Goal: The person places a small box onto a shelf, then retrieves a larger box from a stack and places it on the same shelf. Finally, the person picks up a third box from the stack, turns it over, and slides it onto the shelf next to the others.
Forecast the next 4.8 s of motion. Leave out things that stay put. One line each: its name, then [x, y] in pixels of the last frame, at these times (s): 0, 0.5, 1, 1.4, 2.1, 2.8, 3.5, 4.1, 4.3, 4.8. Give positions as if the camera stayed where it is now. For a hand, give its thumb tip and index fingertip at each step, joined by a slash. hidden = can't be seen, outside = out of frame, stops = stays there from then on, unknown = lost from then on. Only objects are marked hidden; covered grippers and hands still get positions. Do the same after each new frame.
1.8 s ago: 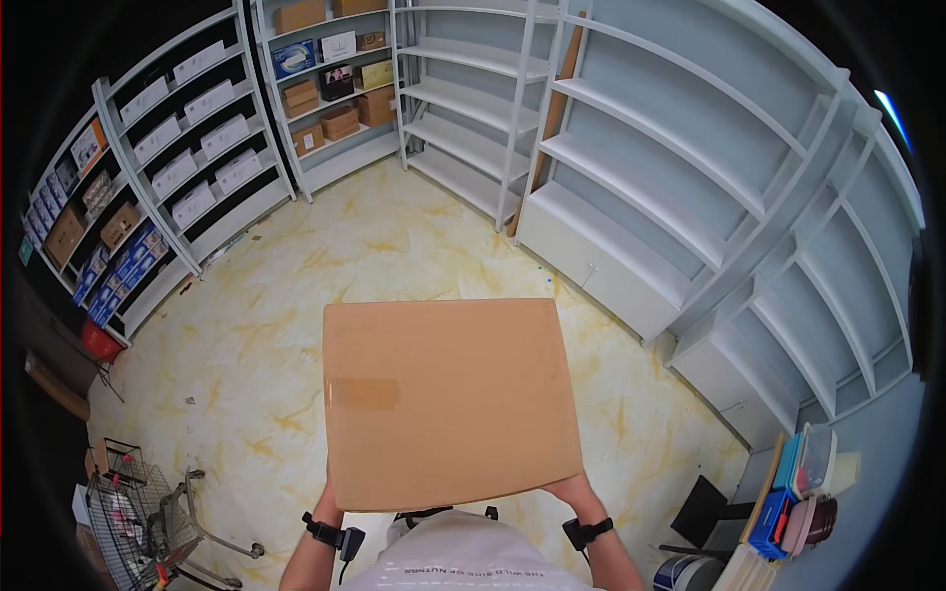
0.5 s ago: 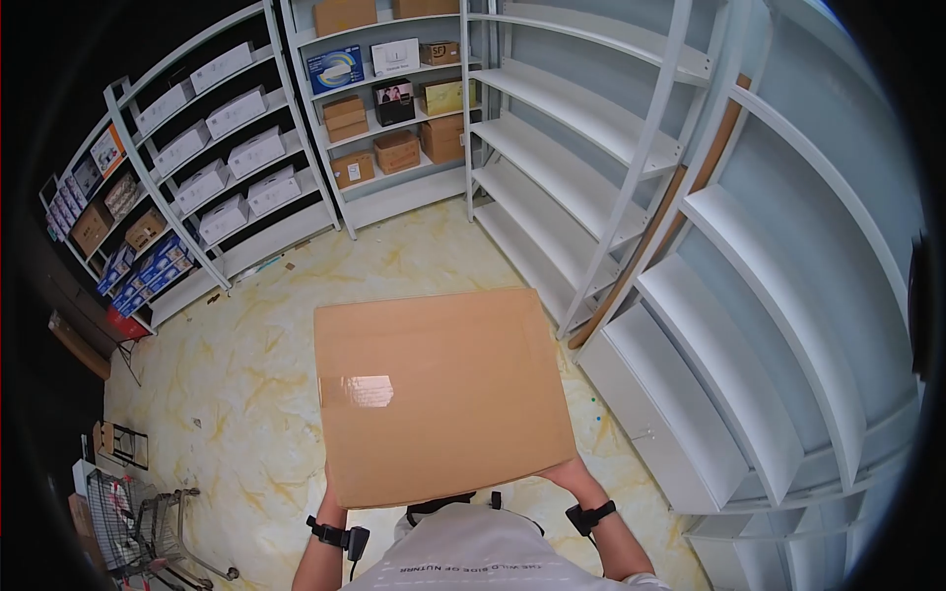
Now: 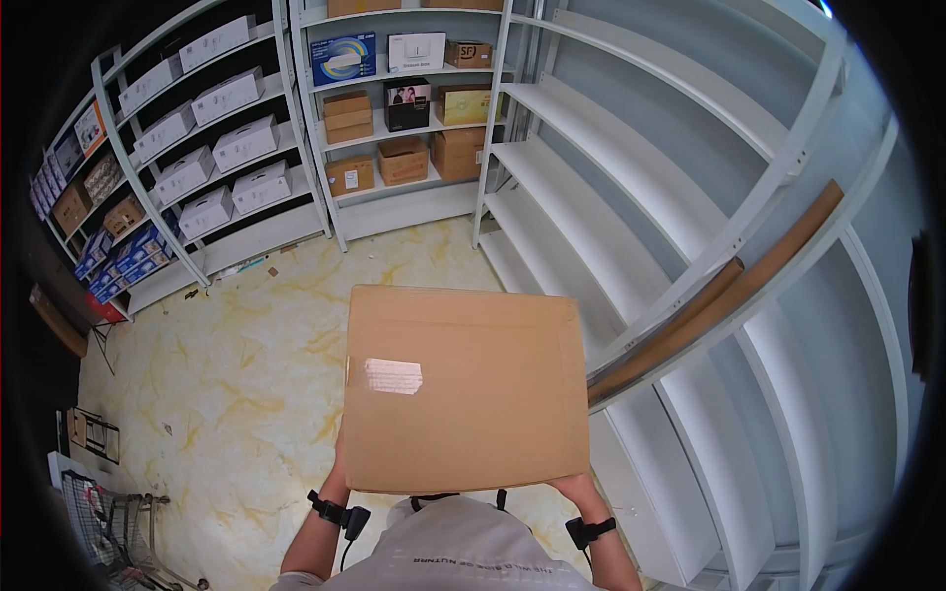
plain brown cardboard box: [467, 387] [458, 300] [435, 236] [468, 205] [521, 199] [526, 196] [519, 185] [522, 174] stops
left hand: [351, 420]/[366, 412] [361, 307]/[369, 302] [369, 238]/[378, 239] [405, 171]/[412, 176] [464, 140]/[469, 147] [496, 133]/[501, 143] [481, 125]/[488, 133] [478, 129]/[486, 125] [479, 128]/[486, 126] [476, 138]/[486, 128]
right hand: [532, 472]/[544, 442] [518, 348]/[524, 322] [510, 255]/[507, 239] [506, 222]/[509, 214] [520, 203]/[531, 206] [524, 176]/[532, 181] [511, 165]/[524, 176] [514, 156]/[528, 167] [509, 156]/[529, 164] [506, 166]/[531, 168]

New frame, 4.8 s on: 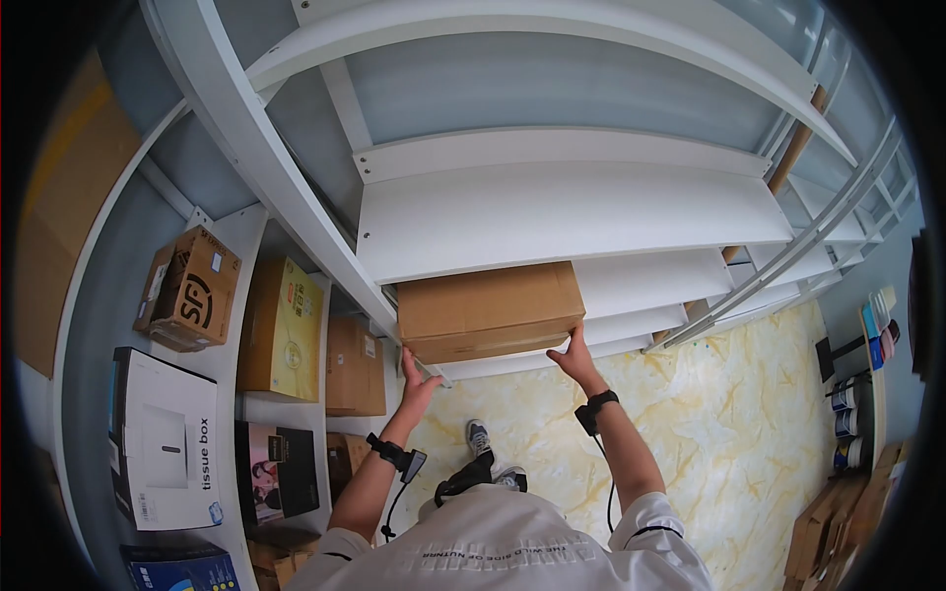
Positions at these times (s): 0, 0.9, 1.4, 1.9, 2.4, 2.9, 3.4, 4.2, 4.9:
left hand: [438, 377]/[404, 344] [442, 433]/[435, 409] [539, 438]/[544, 416] [658, 394]/[668, 380] [723, 379]/[732, 370] [775, 390]/[779, 383] [803, 416]/[805, 411] [847, 456]/[849, 457] [859, 487]/[862, 484]
right hand: [547, 351]/[574, 312] [586, 472]/[589, 453] [642, 516]/[649, 503] [716, 500]/[723, 491] [733, 506]/[738, 502] [784, 487]/[785, 484] [808, 499]/[806, 499] [828, 523]/[826, 525] [844, 543]/[843, 544]

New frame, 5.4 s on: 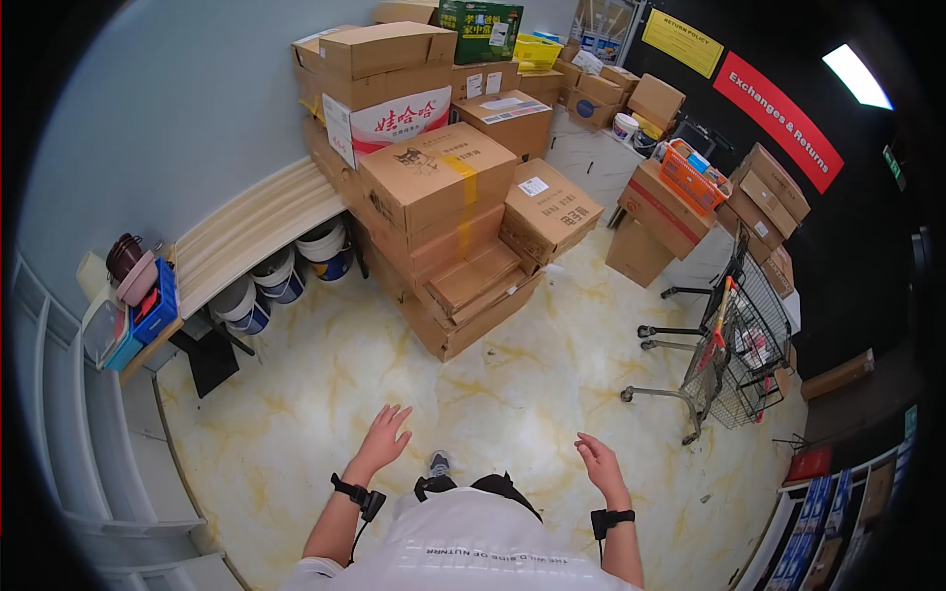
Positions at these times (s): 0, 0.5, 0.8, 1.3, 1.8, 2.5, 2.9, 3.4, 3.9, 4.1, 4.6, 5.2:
cardboard box with cartoon dog and yellow tape: [439, 179] [439, 179] [439, 179] [439, 179] [437, 188] [416, 207] [407, 273] [418, 395] [459, 555] outside outside outside
left hand: [409, 437]/[408, 411] [422, 354]/[414, 331] [406, 333]/[390, 317] [381, 240]/[382, 251] [389, 218]/[407, 222] [372, 239]/[382, 237] [415, 362]/[413, 354] [498, 497]/[474, 487] outside outside outside outside
right hand: [580, 447]/[579, 435] [577, 347]/[576, 341] [560, 267]/[557, 262] [529, 171]/[528, 167] [501, 149]/[500, 163] [489, 154]/[482, 166] [465, 182]/[454, 194] [430, 265]/[419, 283] [420, 442]/[412, 463] [418, 521]/[415, 537] outside outside

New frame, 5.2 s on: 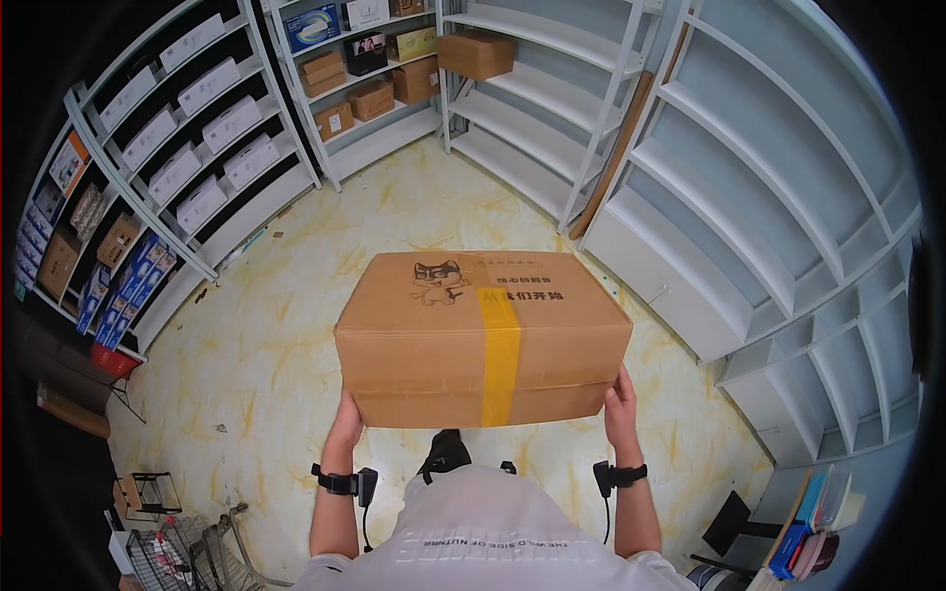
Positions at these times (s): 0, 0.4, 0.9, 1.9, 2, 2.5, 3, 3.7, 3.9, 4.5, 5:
cardboard box with cartoon dog and yellow tape: [482, 337] [478, 234] [486, 157] [475, 91] [477, 78] [485, 51] [487, 37] [497, 69] [510, 75] [532, 74] [535, 78]
left hand: [345, 371]/[364, 364] [344, 261]/[376, 266] [382, 181]/[396, 188] [403, 116]/[409, 123] [404, 91]/[408, 98] [422, 54]/[423, 56] [423, 41]/[434, 42] [449, 75]/[459, 74] [464, 82]/[474, 83] [484, 79]/[492, 80] [490, 83]/[498, 88]
right hand: [607, 388]/[614, 357] [617, 263]/[595, 249] [587, 167]/[575, 168] [528, 83]/[541, 83] [527, 83]/[542, 82] [528, 77]/[542, 73] [519, 63]/[540, 56] [517, 72]/[536, 75] [527, 75]/[546, 76] [550, 73]/[566, 70] [553, 74]/[568, 66]

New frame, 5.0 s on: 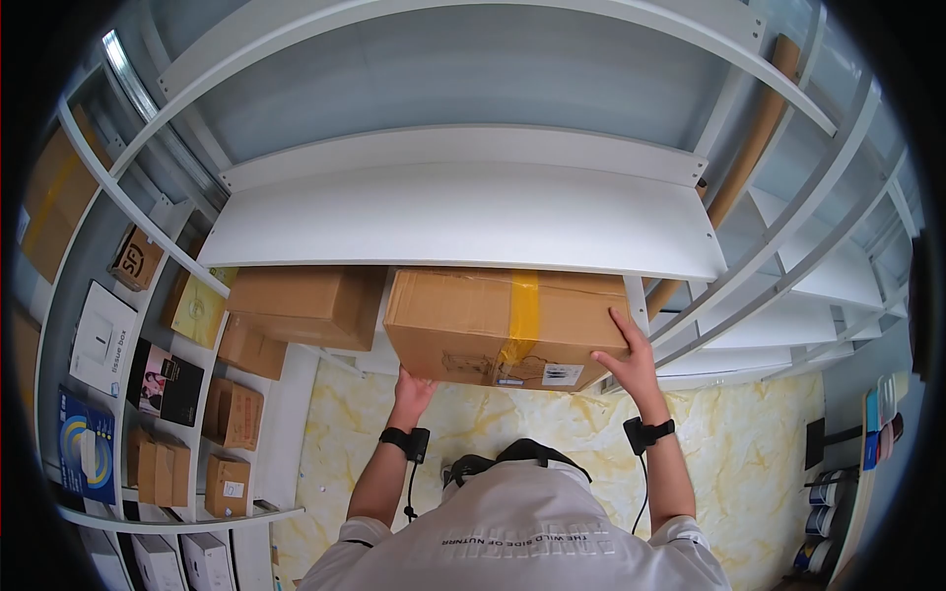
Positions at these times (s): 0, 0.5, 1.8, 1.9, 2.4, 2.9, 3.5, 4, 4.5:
plain brown cardboard box: [306, 304] [306, 304] [306, 304] [306, 304] [306, 304] [306, 304] [307, 303] [329, 304] [338, 295]
cardboard box with cartoon dog and yellow tape: [507, 325] [495, 310] [511, 304] [512, 305] [520, 301] stops
left hand: [403, 358]/[420, 351] [395, 327]/[390, 329] [432, 279]/[399, 287] [432, 280]/[401, 288] [428, 306]/[403, 297] [401, 404]/[389, 399] [234, 303]/[233, 312] [266, 298]/[255, 304] [283, 338]/[280, 348]
right hand: [594, 356]/[614, 311] [575, 327]/[592, 282] [591, 322]/[610, 301] [592, 327]/[611, 303] [605, 343]/[629, 313] [588, 418]/[588, 400] [506, 473]/[514, 451] [507, 491]/[517, 473] [495, 503]/[509, 485]

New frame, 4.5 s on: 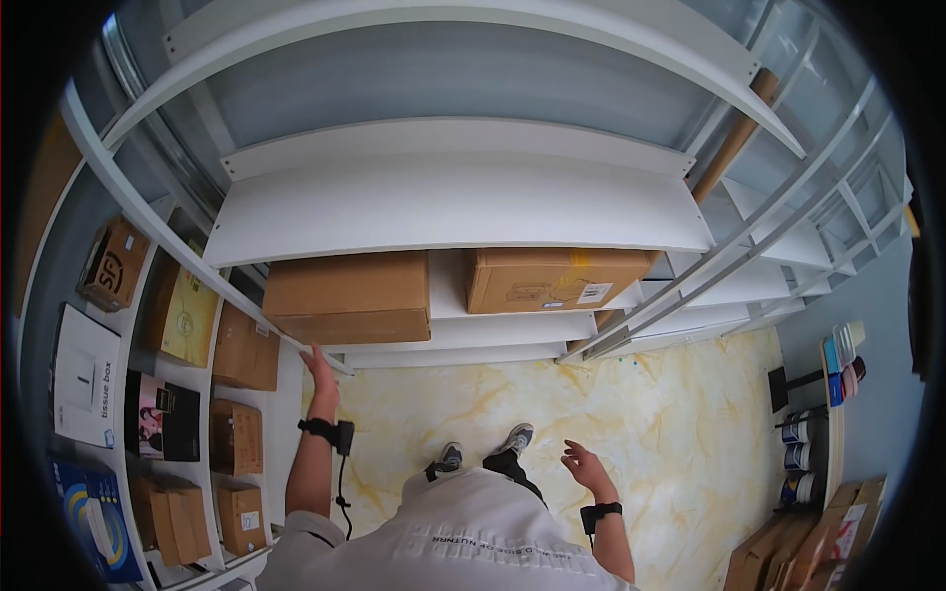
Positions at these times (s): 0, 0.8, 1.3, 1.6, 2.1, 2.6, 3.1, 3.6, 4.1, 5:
cardboard box with cartoon dog and yellow tape: [556, 279] [549, 274] [535, 269] [535, 269] hidden hidden hidden hidden hidden hidden
left hand: [314, 340]/[302, 353] [511, 274]/[469, 241] [520, 313]/[476, 289] [598, 390]/[585, 373] [695, 393]/[694, 388] [740, 418]/[740, 414] [758, 450]/[758, 445] [771, 474]/[770, 470] [797, 505]/[795, 502] [817, 539]/[814, 530]
right hand: [562, 459]/[567, 441] [611, 463]/[616, 451] [662, 464]/[667, 455] [676, 490]/[679, 485] [728, 493]/[729, 495] [718, 515]/[713, 520] [753, 541]/[751, 543] [762, 551]/[758, 556] [763, 562]/[755, 569] [790, 586]/[788, 587]

